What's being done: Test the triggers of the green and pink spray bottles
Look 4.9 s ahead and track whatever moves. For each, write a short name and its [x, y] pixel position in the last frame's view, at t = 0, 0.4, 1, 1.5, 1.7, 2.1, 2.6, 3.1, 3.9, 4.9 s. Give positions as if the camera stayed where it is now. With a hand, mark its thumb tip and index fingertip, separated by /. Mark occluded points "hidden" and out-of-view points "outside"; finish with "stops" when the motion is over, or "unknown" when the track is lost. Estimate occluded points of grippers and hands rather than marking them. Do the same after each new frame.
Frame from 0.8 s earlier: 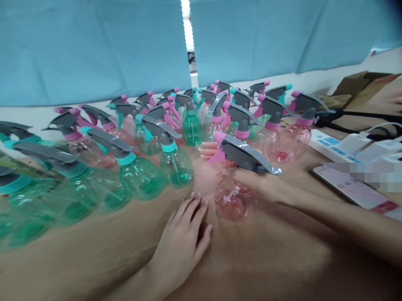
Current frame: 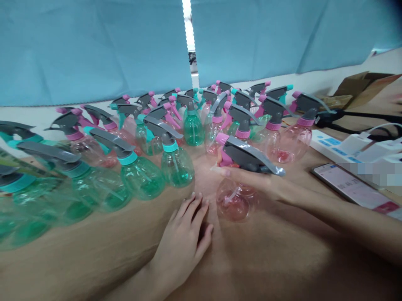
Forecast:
pink spray bottle: [237, 183] [239, 184] [237, 187] [240, 193] [241, 191] [219, 174] [208, 156] [205, 152] stops
pink spray bottle: [242, 134] [242, 134] [242, 134] [242, 134] [242, 134] [242, 134] [242, 134] [242, 134] [242, 134] [250, 154]
left hand: [208, 225]/[209, 204] [208, 224]/[209, 204] [207, 224]/[208, 204] [208, 223]/[209, 205] [208, 223]/[208, 204] [207, 234]/[209, 214] [206, 234]/[209, 213] [206, 235]/[208, 213] [206, 231]/[208, 211] [206, 228]/[209, 211]
right hand: [217, 175]/[226, 173] [217, 174]/[226, 177] [223, 171]/[216, 156] [226, 184]/[227, 159] [241, 204]/[243, 171] [219, 186]/[222, 162] [207, 164]/[212, 142] [204, 159]/[208, 138] [259, 150]/[257, 145] [238, 161]/[247, 148]

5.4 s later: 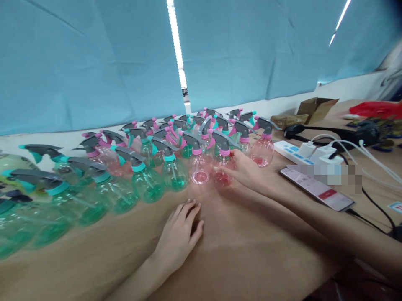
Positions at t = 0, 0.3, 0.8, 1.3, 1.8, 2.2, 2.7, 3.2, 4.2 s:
pink spray bottle: [224, 161] [226, 165] [217, 213] [222, 212] [218, 201] [207, 169] [206, 162] stops
left hand: [200, 220]/[202, 207] [199, 219]/[200, 205] [218, 240]/[202, 196] [225, 245]/[213, 201] [228, 242]/[218, 203] [215, 227]/[209, 201] [211, 227]/[210, 204] stops
right hand: [219, 166]/[227, 158] [221, 173]/[230, 163] [210, 238]/[216, 205] [199, 214]/[200, 198] [200, 197]/[197, 191] [206, 176]/[215, 178] [212, 166]/[218, 171] [208, 168]/[222, 169] [212, 167]/[219, 168]

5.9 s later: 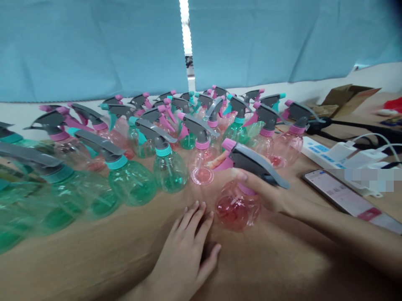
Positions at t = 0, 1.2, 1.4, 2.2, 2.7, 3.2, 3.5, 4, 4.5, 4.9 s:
right hand: [230, 173]/[230, 182] [229, 171]/[229, 177] [228, 170]/[233, 175] [232, 167]/[241, 177] [230, 169]/[246, 177] [229, 172]/[242, 176] [230, 173]/[236, 177] [229, 172]/[240, 177] [224, 175]/[239, 177] [225, 173]/[231, 178]

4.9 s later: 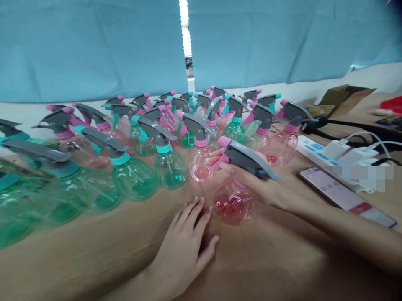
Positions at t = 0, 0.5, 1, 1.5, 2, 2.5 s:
right hand: [222, 168]/[227, 172] [233, 174]/[247, 172] unknown

